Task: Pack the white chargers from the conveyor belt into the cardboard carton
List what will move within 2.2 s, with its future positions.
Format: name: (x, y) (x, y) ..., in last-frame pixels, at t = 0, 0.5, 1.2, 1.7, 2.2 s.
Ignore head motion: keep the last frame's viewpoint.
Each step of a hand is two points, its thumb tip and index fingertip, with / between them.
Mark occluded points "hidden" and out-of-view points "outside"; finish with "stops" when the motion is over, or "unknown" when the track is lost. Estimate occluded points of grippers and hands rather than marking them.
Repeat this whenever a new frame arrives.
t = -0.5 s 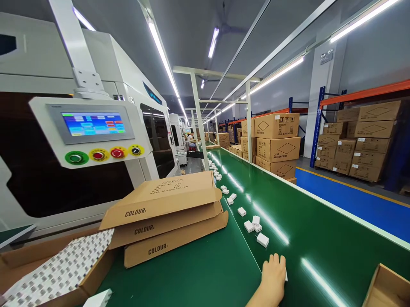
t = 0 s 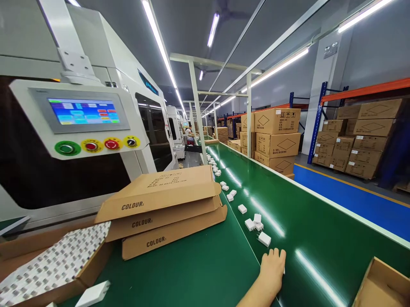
bunch of white chargers: (283, 269) (287, 273) (280, 251) (286, 271) (254, 252)
white charger: (258, 218) (258, 218) (260, 226) (258, 231) (256, 235)
left hand: (279, 280)/(285, 255) (279, 277)/(286, 265) (281, 255)/(283, 253) (280, 282)/(285, 255) (258, 269)/(263, 248)

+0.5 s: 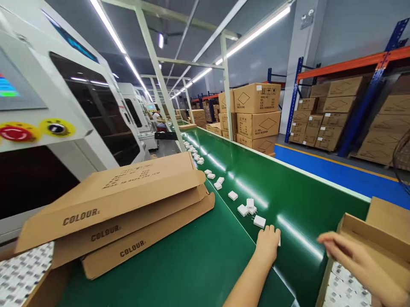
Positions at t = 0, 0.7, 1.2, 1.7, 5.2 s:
bunch of white chargers: (279, 241) (271, 224) (277, 240) (249, 234) hidden
white charger: (250, 203) (251, 207) (250, 211) (249, 216) hidden
left hand: (272, 247)/(278, 235) (272, 227)/(273, 225) (273, 251)/(275, 226) (255, 249)/(258, 228) (284, 254)/(284, 245)
right hand: (320, 250)/(315, 248) (255, 211)/(255, 207) unknown

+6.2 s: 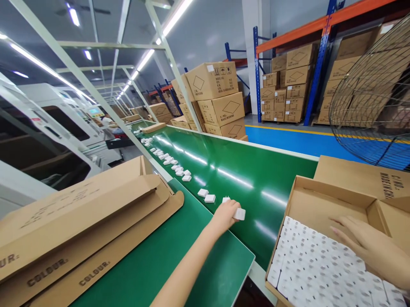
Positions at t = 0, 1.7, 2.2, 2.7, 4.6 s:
bunch of white chargers: hidden (241, 214) (233, 213) (225, 212) (271, 294)
left hand: (240, 220)/(242, 213) (240, 212)/(243, 203) (246, 221)/(252, 220) (231, 215)/(231, 210) (265, 305)/(276, 283)

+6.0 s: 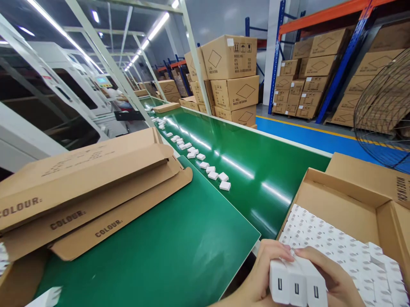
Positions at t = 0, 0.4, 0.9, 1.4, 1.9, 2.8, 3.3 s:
bunch of white chargers: (297, 282) (298, 232) (301, 220) (303, 213) (304, 208) (304, 208) hidden
white charger: hidden (337, 225) (328, 210) (323, 215) (314, 213) (314, 213) hidden
bunch of white chargers: hidden hidden (230, 182) (230, 182) (230, 182) (232, 192) (219, 177)
white charger: (225, 186) (225, 186) (225, 186) (225, 186) (231, 189) (243, 194) (241, 177)
left hand: (293, 303)/(290, 260) (306, 255)/(298, 210) (312, 206)/(312, 206) (314, 208)/(312, 213) (248, 202)/(254, 198) (227, 190)/(234, 190) (223, 182)/(223, 175)
right hand: (299, 279)/(294, 257) (338, 240)/(333, 225) (328, 216)/(330, 211) (317, 210)/(317, 217) unknown

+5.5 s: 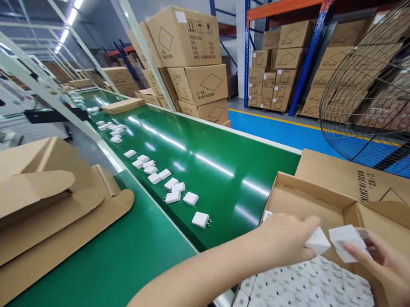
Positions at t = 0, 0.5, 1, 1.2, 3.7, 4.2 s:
white charger: (201, 220) (201, 220) (206, 226) (207, 227) (334, 246) (375, 264)
white charger: (191, 199) (191, 199) (191, 199) (191, 199) hidden (371, 266)
left hand: (314, 259)/(312, 233) (320, 254)/(309, 247) (212, 236)/(222, 226) (205, 232)/(213, 222) (331, 280)/(319, 224) (358, 275)/(354, 254)

